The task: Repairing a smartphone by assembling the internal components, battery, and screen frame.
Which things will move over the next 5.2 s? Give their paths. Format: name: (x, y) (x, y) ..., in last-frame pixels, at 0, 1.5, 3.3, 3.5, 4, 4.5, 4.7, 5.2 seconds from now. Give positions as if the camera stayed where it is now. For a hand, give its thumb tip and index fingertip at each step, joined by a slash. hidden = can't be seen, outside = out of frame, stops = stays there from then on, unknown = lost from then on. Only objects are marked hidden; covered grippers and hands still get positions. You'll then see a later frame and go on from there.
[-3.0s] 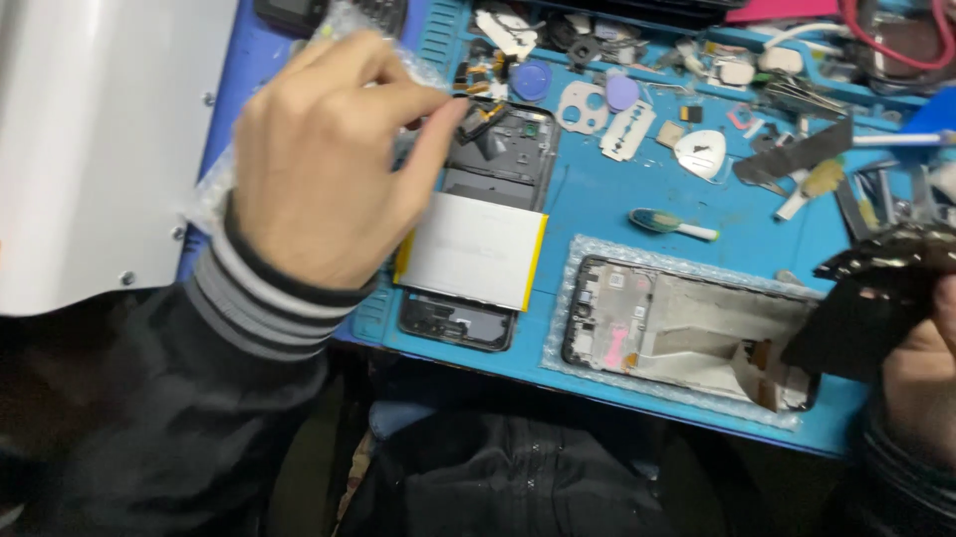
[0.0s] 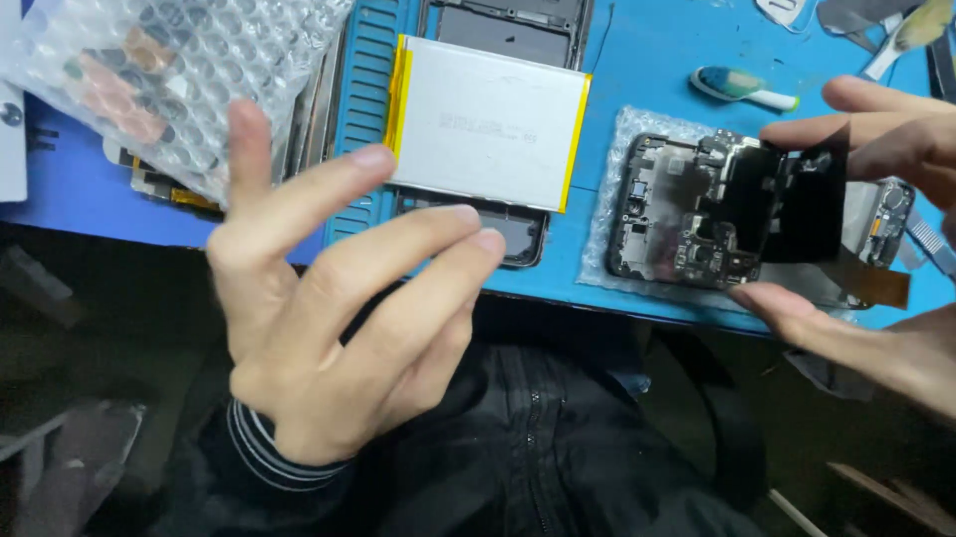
phone motherboard with black film: (754, 206) (696, 200) (718, 208) (737, 220) (728, 233) (690, 194) (716, 203) (702, 206)
left hand: (483, 237)/(498, 249) (634, 239)/(642, 225) (685, 239)/(707, 143) (673, 289)/(728, 134) (683, 307)/(793, 113) (709, 271)/(756, 200) (699, 235)/(725, 218) (679, 237)/(722, 210)
right hand: (764, 295)/(819, 156) (709, 284)/(780, 139) (772, 484)/(769, 422) (693, 398)/(739, 309) (667, 437)/(752, 285) (613, 412)/(675, 262) (625, 408)/(654, 308) (623, 408)/(618, 357)

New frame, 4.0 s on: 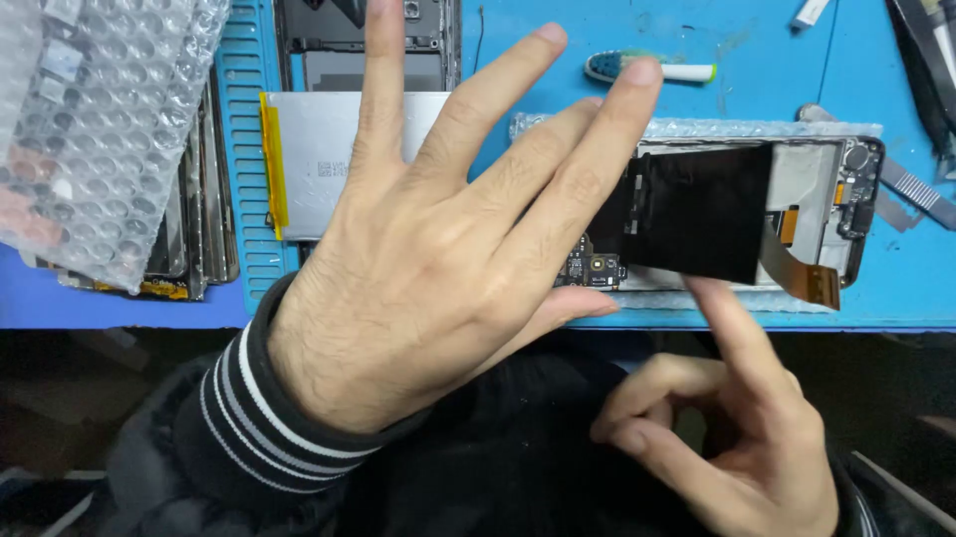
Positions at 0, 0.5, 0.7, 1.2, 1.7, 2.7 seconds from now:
phone motherboard with black film: (645, 212) (590, 178) (591, 192) (579, 197) (623, 213) (616, 228)
left hand: (610, 301)/(643, 77) (604, 266)/(630, 182) (583, 229)/(598, 209) (566, 234)/(594, 201) (622, 321)/(623, 154) (533, 316)/(550, 157)
right hand: (628, 438)/(699, 261) (565, 417)/(604, 250) (578, 412)/(586, 304) (575, 412)/(558, 360) (623, 379)/(660, 274) (604, 382)/(642, 275)

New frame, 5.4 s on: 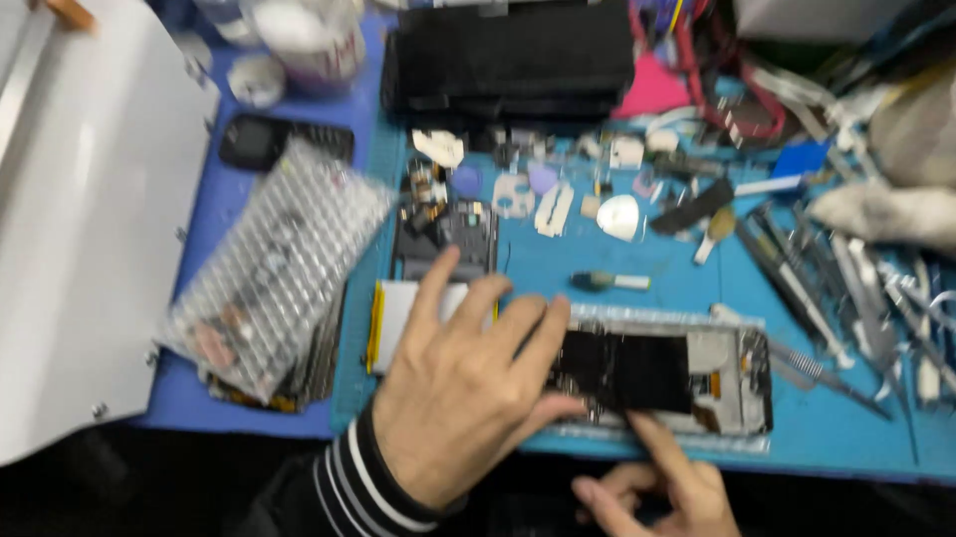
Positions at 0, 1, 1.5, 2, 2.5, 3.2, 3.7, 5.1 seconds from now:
phone motherboard with black film: (605, 368) (603, 380) (601, 382) (580, 376) (584, 375) (581, 387) (584, 389) (568, 370)
left hand: (576, 409)/(560, 295) (580, 389)/(562, 317) (581, 386)/(559, 318) (596, 454)/(565, 332) (573, 485)/(551, 374) (547, 449)/(541, 367) (555, 438)/(544, 342) (598, 427)/(600, 400)
right hand: (591, 501)/(626, 406) (594, 525)/(625, 425) (597, 529)/(626, 430) (613, 489)/(603, 394) (620, 508)/(619, 421) (582, 485)/(577, 402) (583, 484)/(578, 404) outside/(600, 424)

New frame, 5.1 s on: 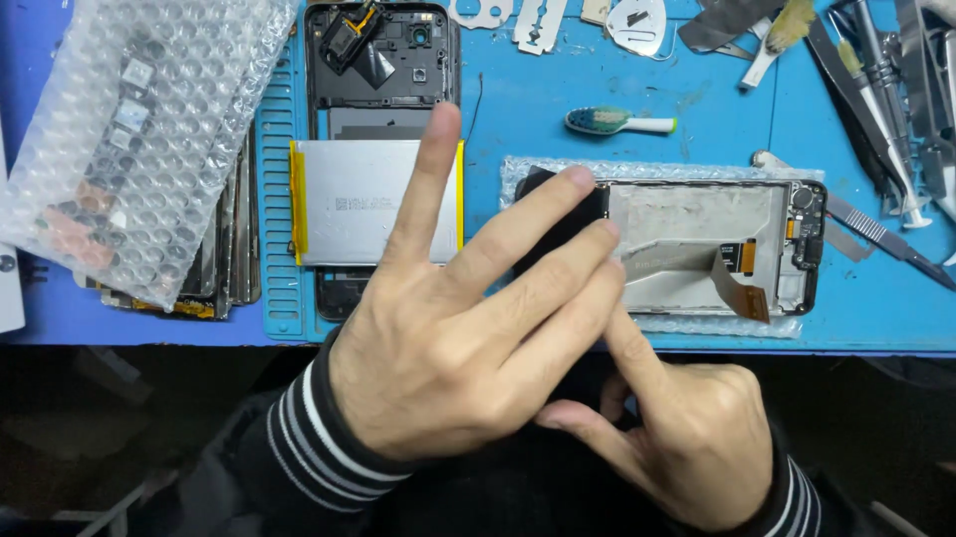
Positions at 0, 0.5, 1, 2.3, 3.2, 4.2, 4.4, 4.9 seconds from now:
phone motherboard with black film: (568, 221) (548, 222) (543, 217) (531, 209) (520, 203) stops
black and orange flex ribbon cable: (738, 289) (738, 289) (660, 278) (610, 259) stops
left hand: (614, 301)/(618, 262) (580, 252)/(597, 230) (563, 293)/(569, 267) (565, 286)/(563, 255) (557, 290)/(560, 245) (558, 289)/(555, 245) (559, 292)/(558, 251) (577, 297)/(565, 264)
right hand: (546, 411)/(603, 287) (770, 348)/(811, 251) (662, 291)/(677, 263) (679, 331)/(617, 272) (674, 323)/(620, 266) (671, 313)/(622, 263) (674, 315)/(625, 263) (677, 319)/(628, 264)

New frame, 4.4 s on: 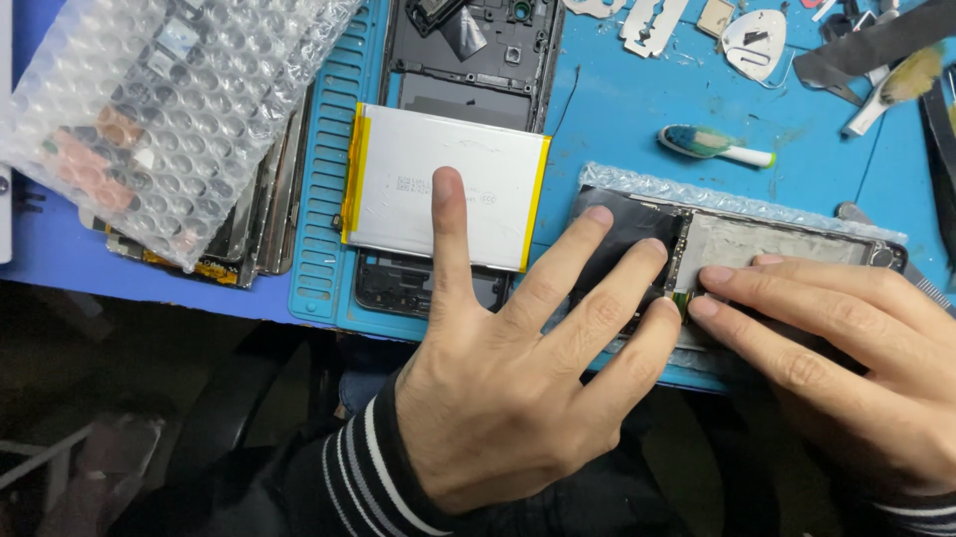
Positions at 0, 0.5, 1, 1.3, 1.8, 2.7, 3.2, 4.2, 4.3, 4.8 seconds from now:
phone motherboard with black film: (633, 242) (631, 244) (632, 239) (630, 241) (630, 242) (626, 251) (652, 236) (628, 221) (629, 222) (671, 228)
black and orange flex ribbon cable: (689, 303) (691, 307) (688, 305) (687, 306) (685, 302) (681, 299) (699, 289) (721, 296) (722, 298) (783, 297)
left hand: (654, 347)/(664, 304) (669, 355)/(675, 323) (649, 361)/(667, 312) (647, 359)/(663, 313) (657, 350)/(662, 313) (664, 341)/(660, 292) (666, 386)/(680, 288) (645, 283)/(677, 273) (643, 289)/(680, 271) (652, 362)/(741, 285)
right hand: (744, 381)/(702, 316) (747, 386)/(706, 318) (743, 391)/(700, 320) (743, 390)/(699, 320) (737, 383)/(700, 315) (741, 361)/(699, 307) (754, 324)/(729, 292) (788, 374)/(761, 319) (791, 376)/(768, 319) (900, 380)/(872, 331)

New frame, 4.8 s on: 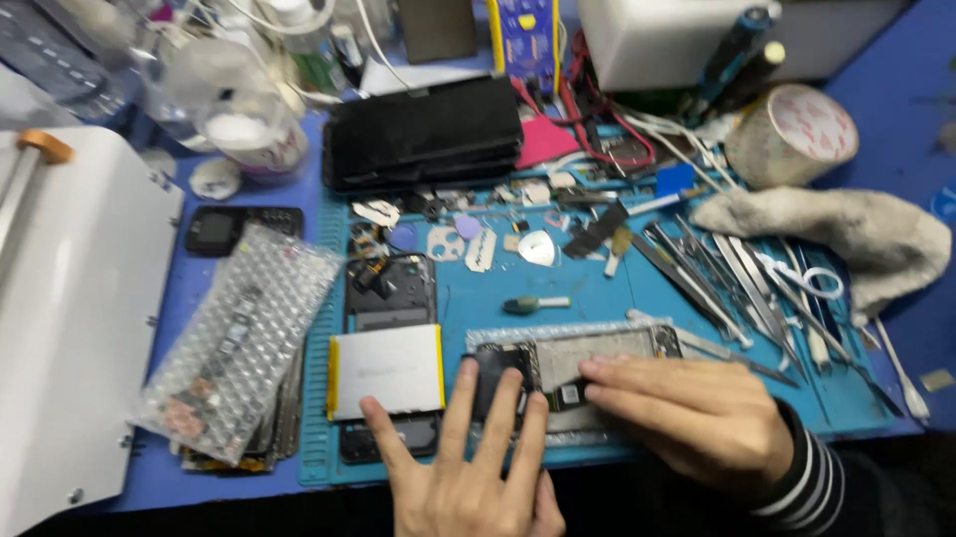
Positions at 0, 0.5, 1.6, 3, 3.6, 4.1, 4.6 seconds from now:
phone motherboard with black film: (496, 380) (527, 368) (538, 387) (504, 420) stops
silver battery with yellow edges: (385, 373) (385, 373) (385, 373) (385, 373) (385, 373) (380, 395) (457, 403)
black and orange flex ribbon cable: (568, 395) (618, 393) stops
left hand: (539, 473)/(543, 397) (560, 449)/(555, 381) (597, 442)/(534, 342) outside/(674, 491) (357, 468)/(313, 352) (350, 416)/(305, 308) (483, 342)/(444, 341)
right hand: (622, 414)/(594, 394) (763, 375)/(765, 354) (731, 419)/(710, 377) (745, 351)/(735, 338) (722, 364)/(713, 348) (710, 370)/(703, 361) (723, 266)/(663, 264)

